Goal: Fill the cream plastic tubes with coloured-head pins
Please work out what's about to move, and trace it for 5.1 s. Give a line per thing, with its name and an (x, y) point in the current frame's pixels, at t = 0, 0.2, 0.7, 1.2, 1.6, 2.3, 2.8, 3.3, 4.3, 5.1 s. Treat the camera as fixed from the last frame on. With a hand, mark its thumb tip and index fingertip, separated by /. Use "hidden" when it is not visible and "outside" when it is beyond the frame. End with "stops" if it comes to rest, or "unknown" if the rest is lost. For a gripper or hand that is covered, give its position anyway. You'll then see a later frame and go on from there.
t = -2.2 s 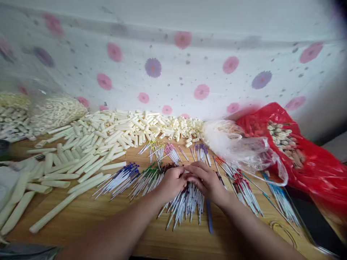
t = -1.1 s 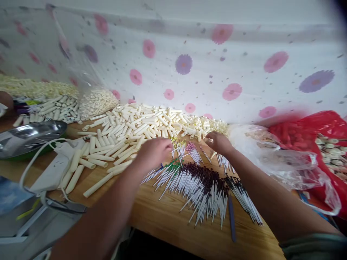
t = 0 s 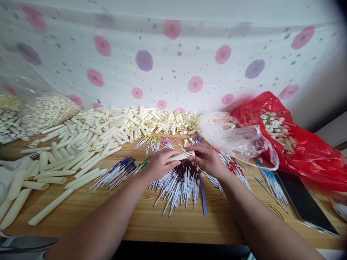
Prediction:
cream plastic tube: (173, 158) (174, 160) (176, 161) (186, 174) (186, 176) (188, 171) (185, 168) (192, 182) (184, 165) (176, 159)
short cream slotted tube cap: (189, 155) (187, 157) (187, 158) (199, 174) (198, 175) (200, 169) (196, 164) (204, 180) hidden hidden
left hand: (178, 161)/(181, 156) (178, 163)/(182, 158) (180, 164)/(183, 160) (191, 177)/(191, 177) (193, 179)/(190, 181) (194, 173)/(191, 177) (189, 174)/(182, 178) (195, 185)/(190, 195) (188, 170)/(185, 175) (179, 161)/(176, 166)
right hand: (188, 158)/(186, 151) (188, 162)/(188, 157) (189, 156)/(198, 165) (204, 147)/(189, 139) (199, 150)/(186, 141) (204, 145)/(194, 140) (193, 173)/(192, 165) (197, 192)/(203, 182) (188, 161)/(190, 160) (179, 153)/(182, 152)

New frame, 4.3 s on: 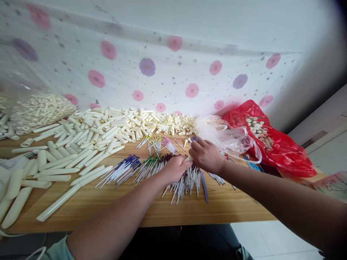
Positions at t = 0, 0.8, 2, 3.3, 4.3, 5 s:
cream plastic tube: (188, 159) (180, 154) (167, 147) (127, 130) (163, 138) (176, 145)
short cream slotted tube cap: hidden hidden hidden (123, 119) (163, 127) (182, 139)
yellow-head pin: hidden hidden hidden hidden (178, 150) (217, 138)
left hand: (192, 163)/(189, 167) (184, 155)/(180, 161) (168, 150)/(166, 148) (134, 128)/(133, 131) (174, 139)/(169, 141) (182, 149)/(181, 150)
right hand: (191, 155)/(192, 155) (182, 149)/(184, 149) (172, 150)/(175, 148) (156, 141)/(156, 142) (181, 158)/(179, 152) (223, 142)/(221, 140)

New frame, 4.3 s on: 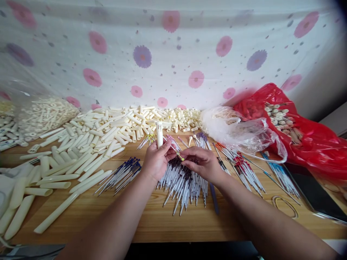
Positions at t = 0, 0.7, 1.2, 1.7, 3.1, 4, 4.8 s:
cream plastic tube: (160, 140) (175, 149) (186, 158) (183, 153) (179, 148) (147, 131) (160, 140)
short cream slotted tube cap: (159, 127) (182, 141) (193, 162) (192, 156) (192, 149) (149, 124) (163, 129)
yellow-head pin: (178, 155) (227, 142) (220, 162) (212, 153) (191, 148) hidden hidden
left hand: (173, 141)/(168, 142) (182, 155)/(182, 153) (190, 161)/(195, 159) (186, 158)/(190, 153) (180, 151)/(181, 144) (147, 131)/(149, 134) (170, 142)/(166, 144)
right hand: (182, 164)/(179, 157) (236, 147)/(233, 145) (234, 172)/(228, 175) (223, 158)/(216, 159) (199, 148)/(198, 150) (178, 143)/(179, 142) (183, 143)/(182, 142)

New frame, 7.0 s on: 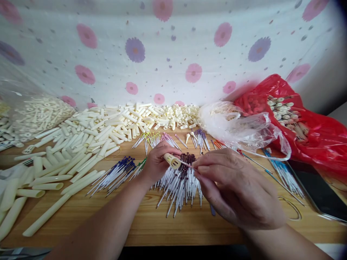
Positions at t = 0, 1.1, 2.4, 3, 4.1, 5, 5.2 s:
cream plastic tube: (169, 157) (169, 148) (162, 140) (159, 145) (166, 157) (170, 155) (172, 152)
short cream slotted tube cap: (176, 163) (180, 148) (170, 133) (157, 134) (173, 161) (179, 160) (182, 157)
pink-head pin: (186, 164) (179, 147) hidden hidden hidden hidden hidden
purple-head pin: hidden hidden (201, 144) (172, 158) (221, 171) (194, 161) (187, 156)
left hand: (180, 157)/(181, 156) (172, 151)/(172, 144) (164, 142)/(166, 144) (174, 147)/(172, 147) (178, 155)/(179, 155) (182, 157)/(179, 153) (177, 161)/(180, 148)
right hand: (199, 175)/(191, 185) (187, 148)/(186, 150) (203, 144)/(202, 139) (173, 167)/(178, 164) (233, 181)/(236, 187) (201, 166)/(200, 167) (194, 159)/(189, 158)

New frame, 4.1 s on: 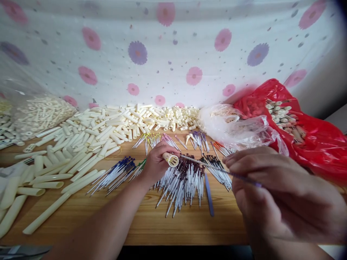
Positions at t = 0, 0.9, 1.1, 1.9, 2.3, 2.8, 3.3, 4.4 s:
cream plastic tube: (167, 157) (170, 156) (173, 152) (169, 148) (168, 146) (169, 144) (168, 144) (167, 147)
short cream slotted tube cap: (173, 161) (179, 160) (183, 157) (181, 149) (179, 146) (177, 139) (177, 140) (173, 139)
purple-head pin: (220, 170) (194, 160) (187, 156) (180, 149) hidden hidden hidden hidden
left hand: (179, 155)/(179, 156) (182, 157)/(179, 153) (177, 161)/(181, 149) (175, 153)/(171, 145) (173, 150)/(170, 146) (171, 146)/(170, 147) (171, 147)/(171, 148) (175, 150)/(173, 154)
right hand: (231, 179)/(234, 184) (201, 165)/(200, 166) (194, 158)/(189, 158) (189, 149)/(186, 152) (193, 146)/(186, 144) (228, 150)/(230, 151) (231, 151)/(227, 150) (224, 148)/(220, 147)

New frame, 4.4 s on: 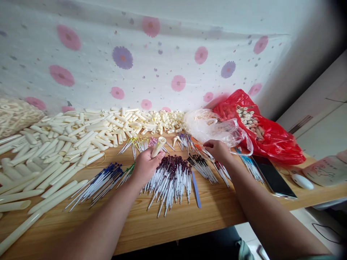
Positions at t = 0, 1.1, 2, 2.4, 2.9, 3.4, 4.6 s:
cream plastic tube: (156, 150) (156, 150) (151, 150) (155, 156) (157, 162) (155, 158) (159, 151)
short cream slotted tube cap: (162, 142) (161, 141) (150, 139) (155, 149) (159, 162) (161, 161) (170, 151)
orange-head pin: hidden (200, 149) (164, 156) (169, 151) (171, 151) hidden (169, 150)
left hand: (165, 152)/(162, 156) (165, 153)/(162, 155) (165, 152)/(164, 150) (168, 157)/(168, 154) (168, 157)/(169, 154) (167, 154)/(167, 154) (164, 153)/(163, 148)
right hand: (206, 148)/(204, 147) (203, 153)/(203, 156) (162, 151)/(166, 152) (172, 147)/(172, 145) (173, 147)/(172, 147) unknown

